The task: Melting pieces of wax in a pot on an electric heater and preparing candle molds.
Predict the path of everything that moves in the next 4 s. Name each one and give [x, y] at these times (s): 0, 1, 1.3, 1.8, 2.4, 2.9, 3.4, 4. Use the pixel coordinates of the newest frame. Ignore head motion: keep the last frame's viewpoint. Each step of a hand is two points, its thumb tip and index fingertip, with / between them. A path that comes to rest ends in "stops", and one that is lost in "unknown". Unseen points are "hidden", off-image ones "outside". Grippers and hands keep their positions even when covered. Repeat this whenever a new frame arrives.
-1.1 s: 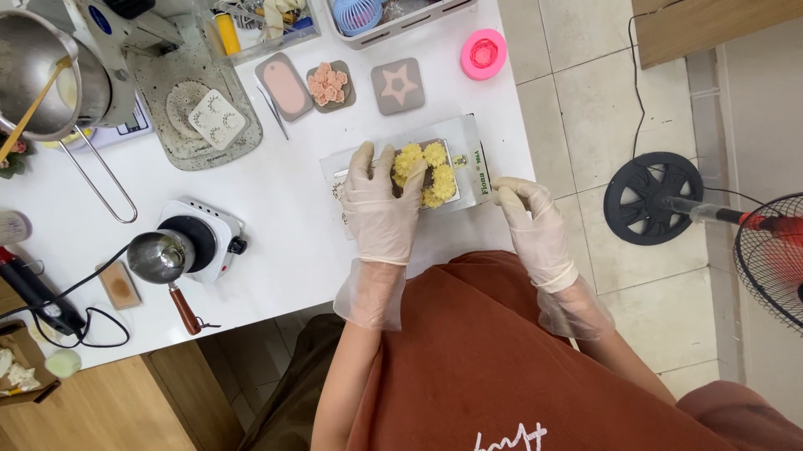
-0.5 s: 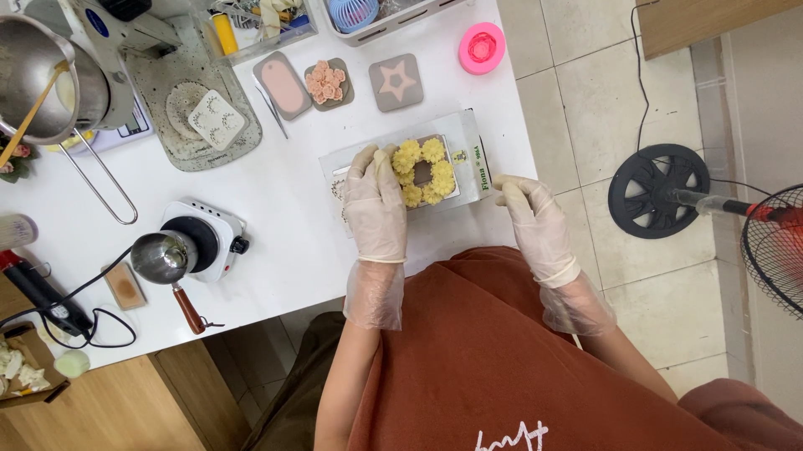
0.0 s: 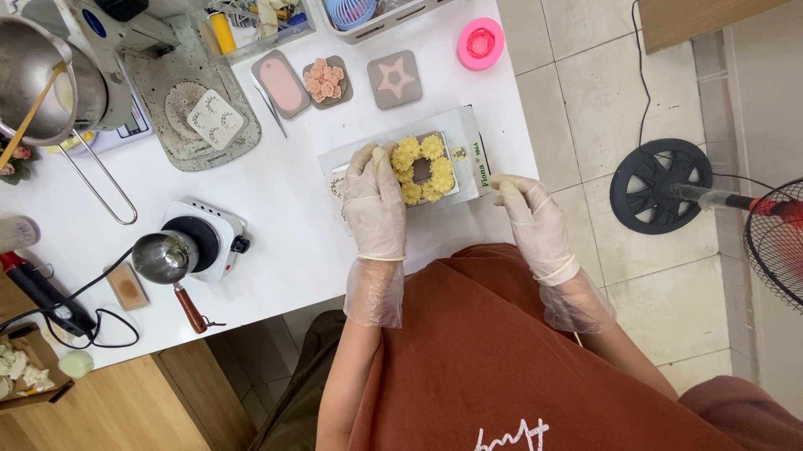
right hand: [506, 188]/[497, 181] [506, 187]/[475, 196] [503, 186]/[471, 197] [502, 185]/[473, 195] [502, 184]/[471, 194] [501, 184]/[472, 194] [498, 185]/[467, 195] [507, 181]/[477, 188]

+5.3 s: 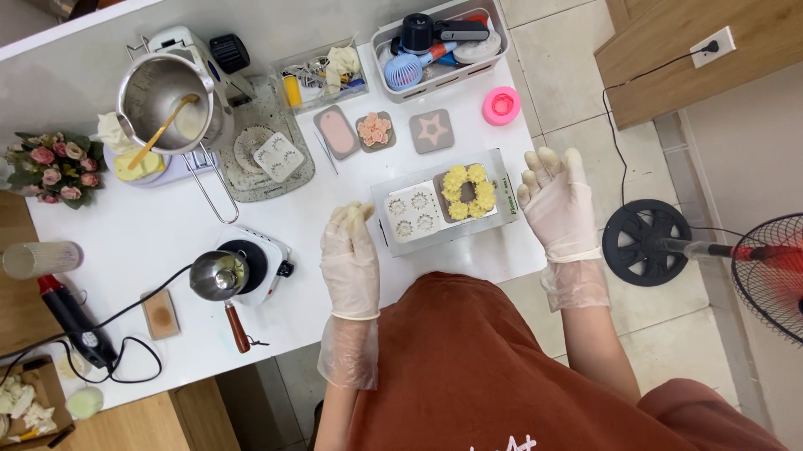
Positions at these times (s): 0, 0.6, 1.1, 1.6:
left hand: [358, 220]/[365, 209] [317, 245]/[332, 236] [310, 258]/[323, 250] [312, 263]/[321, 253]
right hand: [576, 155]/[546, 155] [597, 161]/[568, 155] [558, 157]/[532, 152] [555, 169]/[529, 164]

